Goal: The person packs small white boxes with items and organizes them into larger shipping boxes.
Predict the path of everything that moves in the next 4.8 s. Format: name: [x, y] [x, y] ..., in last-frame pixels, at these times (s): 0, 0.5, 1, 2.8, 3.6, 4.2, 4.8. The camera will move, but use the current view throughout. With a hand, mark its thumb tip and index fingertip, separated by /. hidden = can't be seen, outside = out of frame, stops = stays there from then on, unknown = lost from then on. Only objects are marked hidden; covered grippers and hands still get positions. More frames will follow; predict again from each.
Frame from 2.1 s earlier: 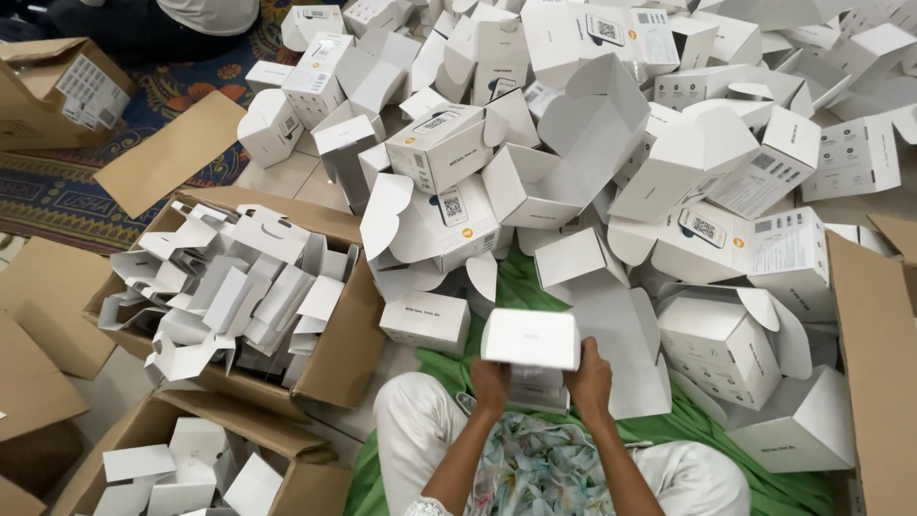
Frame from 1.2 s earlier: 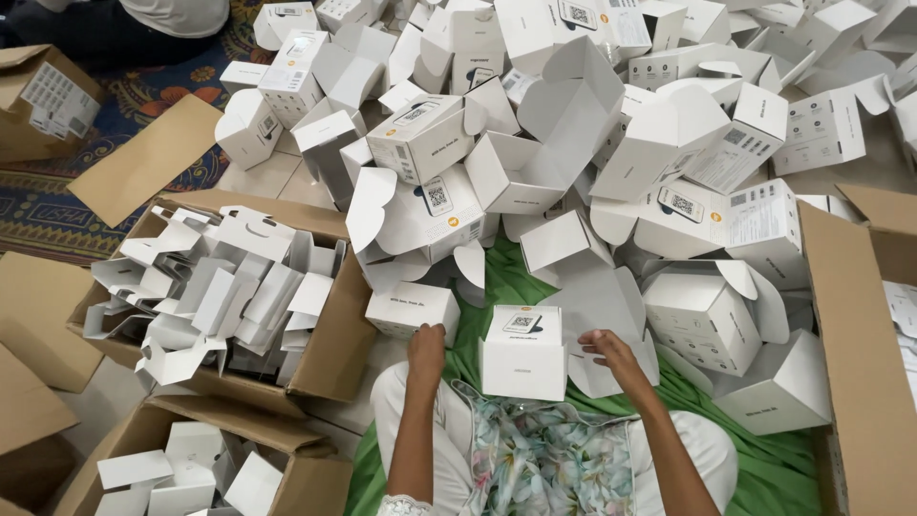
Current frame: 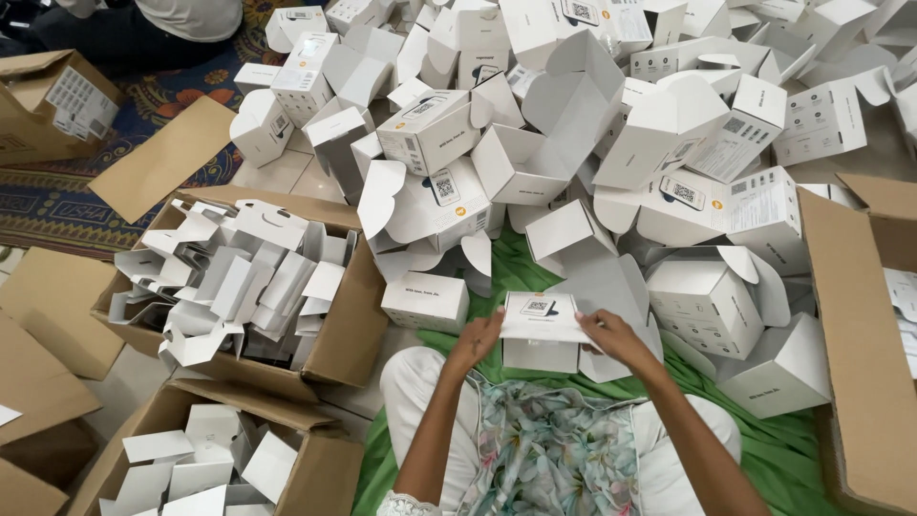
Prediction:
white product box with QR code: [540, 330] [544, 319] [542, 330] [701, 275] hidden hidden hidden
white product box with QR code: [582, 261] [582, 261] [582, 261] [582, 261] [582, 261] [582, 278] [556, 354]
left hand: [502, 314]/[496, 332] [517, 321]/[511, 300] [521, 349]/[496, 305] [628, 279]/[616, 272] [559, 243]/[569, 240] [548, 324]/[523, 288] [519, 353]/[517, 349]
right hand: [579, 318]/[586, 331] [577, 311]/[582, 297] [570, 355]/[564, 297] [749, 308]/[746, 288] [676, 287]/[667, 283] [662, 311]/[656, 296] [580, 244]/[554, 213]

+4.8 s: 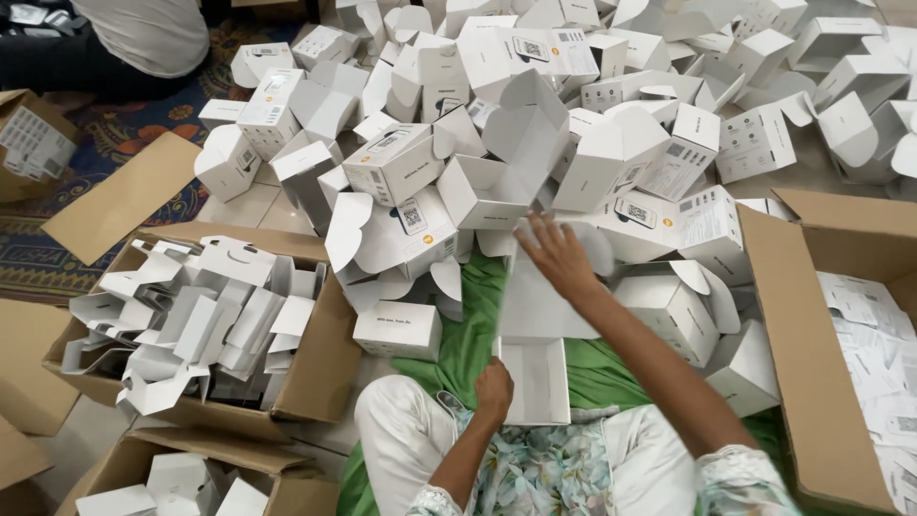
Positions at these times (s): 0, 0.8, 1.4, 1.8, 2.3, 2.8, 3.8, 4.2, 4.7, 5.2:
bunch of white paper leaflets: hidden hidden hidden outside [903, 351] [810, 354] [819, 372] [797, 366] [775, 346] [786, 351]
left hand: [497, 368]/[495, 364] [687, 358]/[696, 339] [773, 447]/[823, 447] [774, 442]/[831, 431] [870, 353]/[853, 322] [788, 359]/[777, 363] [781, 388]/[791, 369] [777, 354]/[767, 361] [756, 334]/[743, 348] [775, 343]/[759, 350]
right hand: [546, 257]/[519, 229] [791, 364]/[795, 360] [829, 387]/[877, 359] outside outside [839, 393]/[886, 390] [862, 354]/[861, 360] [829, 353]/[824, 354] outside [798, 358]/[815, 352]

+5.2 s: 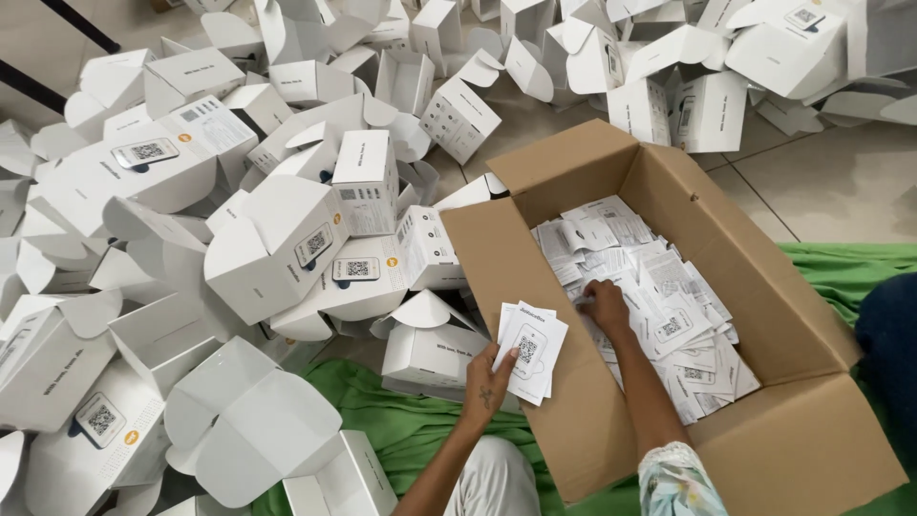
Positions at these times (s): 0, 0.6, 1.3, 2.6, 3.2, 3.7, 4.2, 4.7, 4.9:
white product box with QR code: [318, 466] [318, 466] [318, 466] [318, 466] [318, 466] [318, 466] [318, 466] [344, 491] [348, 491]
bunch of white paper leaflets: [529, 351] [495, 390] outside outside outside outside hidden hidden hidden
left hand: [516, 350]/[513, 358] [472, 396]/[451, 371] outside outside outside outside outside outside outside
right hand: [579, 308]/[588, 295] [508, 380]/[510, 382] [302, 512]/[298, 496] outside outside outside outside [324, 488]/[299, 471] [336, 479]/[309, 475]

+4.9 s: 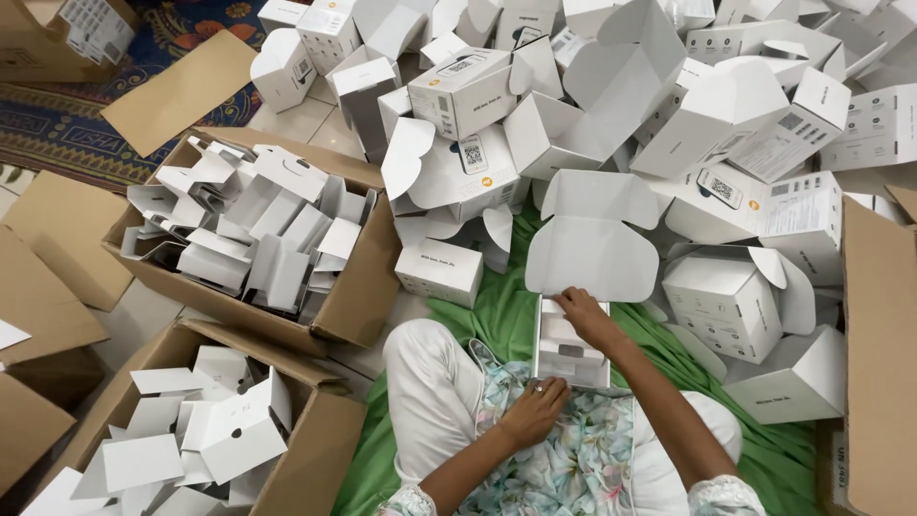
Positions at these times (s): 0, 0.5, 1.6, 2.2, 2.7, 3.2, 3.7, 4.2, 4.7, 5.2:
white cardboard insert with round hole: [241, 429] [241, 429] [263, 381] [554, 329] [562, 319] [573, 338] [557, 352] [571, 351] stops
narrow folded white cardboard insert: [570, 344] [561, 344] [544, 356] hidden hidden hidden hidden hidden hidden hidden
left hand: [552, 417]/[566, 389] [544, 410]/[552, 389] [265, 407]/[257, 398] [536, 329]/[489, 270] [563, 375]/[553, 328] [532, 340]/[556, 325] [519, 344]/[517, 345] [543, 361]/[546, 292] [534, 361]/[550, 295] [545, 369]/[546, 291]
right hand: [567, 318]/[553, 299] [571, 326]/[563, 310] [391, 379]/[379, 364] [629, 362]/[576, 278] [568, 368]/[605, 334] [611, 372]/[615, 284] [595, 379]/[590, 311] [609, 374]/[597, 305] [615, 370]/[594, 305] [618, 371]/[594, 307]

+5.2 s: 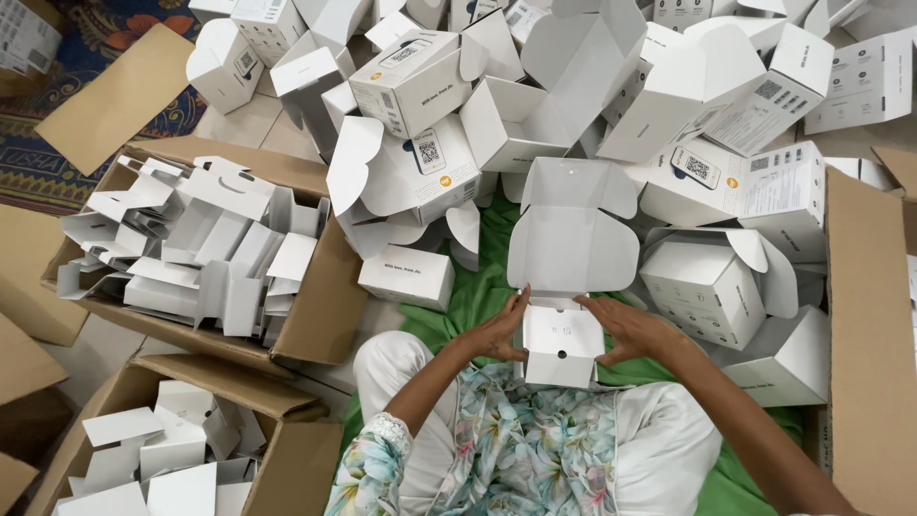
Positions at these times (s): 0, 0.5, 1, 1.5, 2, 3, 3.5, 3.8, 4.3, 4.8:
white cardboard insert with round hole: [562, 341] [556, 335] [551, 332] [551, 335] [555, 331] [553, 326] [557, 335] [558, 336] [558, 333] [554, 316]
left hand: [530, 364]/[526, 283] [517, 331]/[525, 295] [512, 349]/[517, 303] [514, 349]/[514, 305] [518, 353]/[520, 302] [520, 347]/[518, 299] [522, 351]/[520, 300] [522, 351]/[523, 303] [520, 354]/[528, 315] [516, 343]/[518, 306]
right hand: [603, 361]/[576, 297] [585, 352]/[566, 289] [579, 349]/[567, 278] [570, 356]/[574, 292] [570, 348]/[567, 277] [570, 342]/[557, 269] [583, 349]/[562, 281] [585, 355]/[565, 289] [583, 347]/[584, 298] [560, 333]/[556, 306]

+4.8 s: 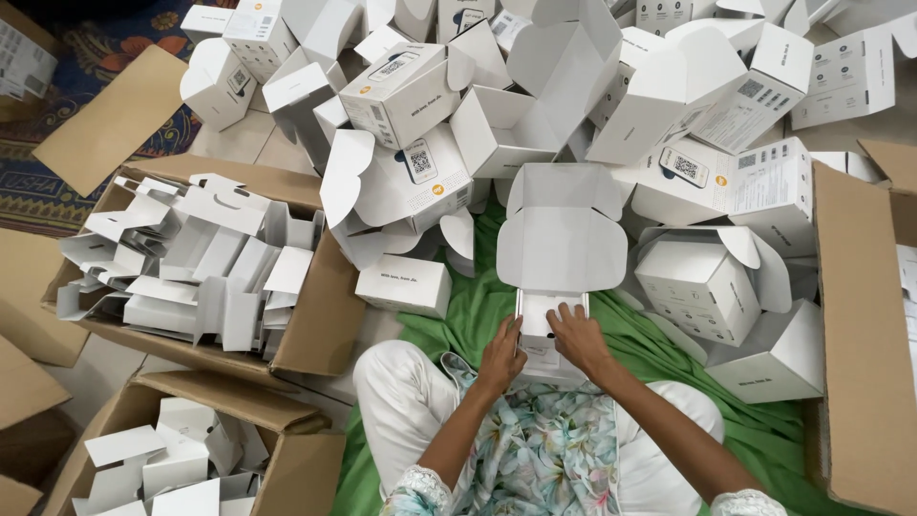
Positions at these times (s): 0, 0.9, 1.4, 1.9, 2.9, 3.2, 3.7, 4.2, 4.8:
white product box with QR code: [555, 327] [556, 328] [556, 325] [565, 329] [559, 339] [561, 337] [556, 347] [555, 330] [562, 332]
left hand: [517, 353]/[518, 315] [520, 356]/[523, 329] [517, 291]/[502, 266] [527, 320]/[523, 314] [522, 341]/[519, 320] [493, 343]/[493, 317] [542, 360]/[514, 322] [514, 303]/[512, 307] [527, 313]/[521, 297]
right hand: [561, 341]/[555, 314] [556, 340]/[551, 331] [575, 306]/[604, 293] [595, 322]/[608, 315] [583, 351]/[596, 325] [629, 347]/[622, 333] [572, 361]/[604, 340] [612, 317]/[607, 312] [605, 326]/[612, 300]

